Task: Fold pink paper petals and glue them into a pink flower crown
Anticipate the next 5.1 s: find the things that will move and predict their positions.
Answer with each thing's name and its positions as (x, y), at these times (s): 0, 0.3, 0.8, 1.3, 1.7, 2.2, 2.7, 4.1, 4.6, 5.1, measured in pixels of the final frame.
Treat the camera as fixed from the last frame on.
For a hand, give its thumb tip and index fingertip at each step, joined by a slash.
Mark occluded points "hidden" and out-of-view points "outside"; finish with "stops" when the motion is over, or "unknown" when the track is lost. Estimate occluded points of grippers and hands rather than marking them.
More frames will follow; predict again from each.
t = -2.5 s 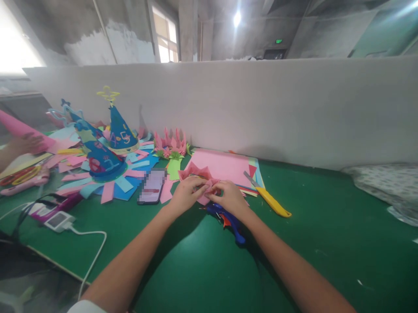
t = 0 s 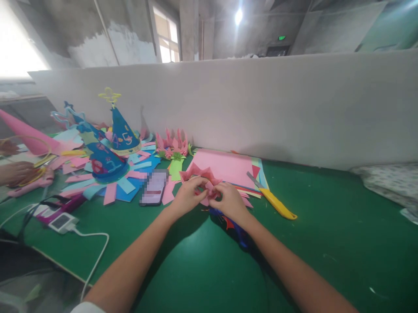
blue hot glue gun: (231, 223) (231, 223) (231, 223) (231, 223) (231, 223) (230, 217) (242, 202) (254, 192) (249, 197) (242, 200)
pink paper crown ring: (199, 183) (202, 179) (202, 179) (206, 178) (204, 178) (205, 178) (204, 177) stops
left hand: (207, 190)/(211, 189) (208, 191)/(213, 190) (205, 193)/(210, 192) (200, 190)/(204, 188) (195, 185)/(201, 177) (199, 187)/(201, 181) (193, 186)/(198, 178) (227, 208)/(231, 209) (213, 192)/(216, 190) (207, 189)/(212, 188)
right hand: (211, 197)/(213, 199) (211, 196)/(214, 200) (210, 195)/(211, 198) (239, 186)/(233, 186) (237, 201)/(237, 202) (235, 229)/(242, 228) (241, 214)/(245, 212) (252, 206)/(250, 206) (248, 207)/(248, 220) (242, 211)/(244, 222)

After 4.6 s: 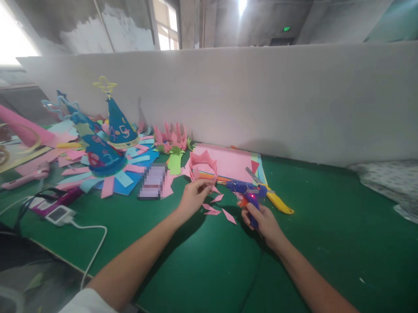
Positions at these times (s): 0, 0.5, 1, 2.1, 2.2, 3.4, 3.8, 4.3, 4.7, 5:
blue hot glue gun: (250, 192) (242, 196) (240, 196) (240, 196) (240, 196) (257, 186) (264, 187) stops
yellow utility knife: (274, 199) (274, 199) (274, 199) (274, 199) (274, 199) (274, 199) (284, 198) (292, 196) (281, 195) (281, 195)
small pink paper petal: (215, 189) (209, 186) (209, 188) (206, 185) (206, 184) (203, 180) (204, 181) (199, 175) (197, 172) (195, 171)
left hand: (212, 187)/(214, 185) (205, 184)/(211, 183) (205, 186)/(212, 184) (202, 181)/(208, 179) (202, 181)/(208, 178) (200, 178)/(206, 176) (200, 178)/(206, 176) (199, 176)/(202, 171) (198, 174)/(198, 169) (194, 170)/(196, 167)
right hand: (246, 202)/(245, 214) (240, 206)/(241, 216) (238, 207)/(238, 214) (238, 206)/(241, 217) (238, 206)/(239, 215) (253, 194)/(259, 193) (262, 192)/(273, 198) (264, 193)/(271, 201) (233, 186)/(229, 181) (204, 186)/(204, 175)

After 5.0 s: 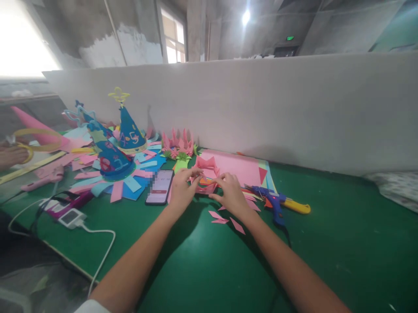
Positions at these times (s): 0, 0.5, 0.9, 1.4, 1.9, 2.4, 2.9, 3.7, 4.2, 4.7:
left hand: (201, 176)/(203, 174) (206, 177)/(209, 175) (193, 169)/(195, 182) (209, 187)/(206, 194) (207, 180)/(206, 184) (212, 185)/(209, 186) stops
right hand: (211, 193)/(211, 181) (207, 177)/(206, 175) (207, 187)/(206, 188) (215, 179)/(215, 182) (220, 169)/(219, 169) (219, 174)/(219, 176) (218, 177)/(219, 180) (217, 178)/(216, 181) (215, 177)/(213, 180) (215, 185)/(210, 172)

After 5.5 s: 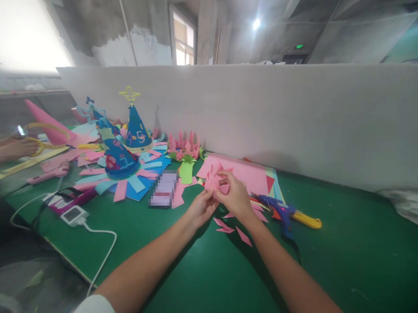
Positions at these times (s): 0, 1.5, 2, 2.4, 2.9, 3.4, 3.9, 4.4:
small pink paper petal: (229, 215) (229, 215) (229, 215) (229, 215) (229, 215) (229, 215) (229, 215) (235, 221)
large pink paper petal: (259, 214) (259, 214) (259, 214) (259, 214) (259, 214) (253, 209) (248, 220) (242, 233)
left hand: (215, 188)/(213, 190) (215, 190)/(217, 191) (216, 190)/(215, 189) (209, 185)/(207, 187) (204, 183)/(200, 183) (205, 190)/(204, 182) (214, 203)/(211, 199) (235, 226)/(245, 216)
right hand: (219, 189)/(216, 175) (219, 190)/(216, 175) (219, 187)/(218, 173) (222, 183)/(225, 164) (275, 212)/(284, 213) (255, 215)/(254, 206) (249, 222)/(247, 208) (259, 222)/(252, 217)

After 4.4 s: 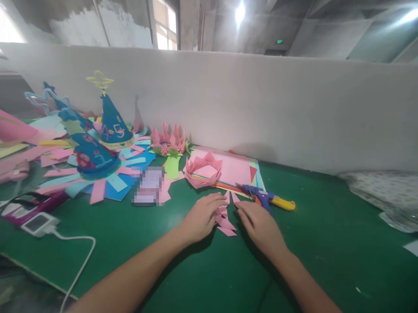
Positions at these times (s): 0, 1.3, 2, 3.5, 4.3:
blue hot glue gun: (261, 195) (271, 190) (249, 194) (243, 203) (243, 203)
large pink paper petal: (235, 199) (231, 199) (213, 198) (209, 194) (206, 192)
large pink paper petal: (225, 223) (210, 237) (209, 232) stops
left hand: (220, 216)/(229, 206) (235, 216)/(235, 214) (209, 201)/(210, 193) (206, 192)/(209, 189) (204, 190)/(206, 185)
right hand: (242, 210)/(236, 206) (259, 200)/(262, 210) (246, 204)/(243, 209) (239, 212)/(242, 226) (239, 212)/(244, 227)

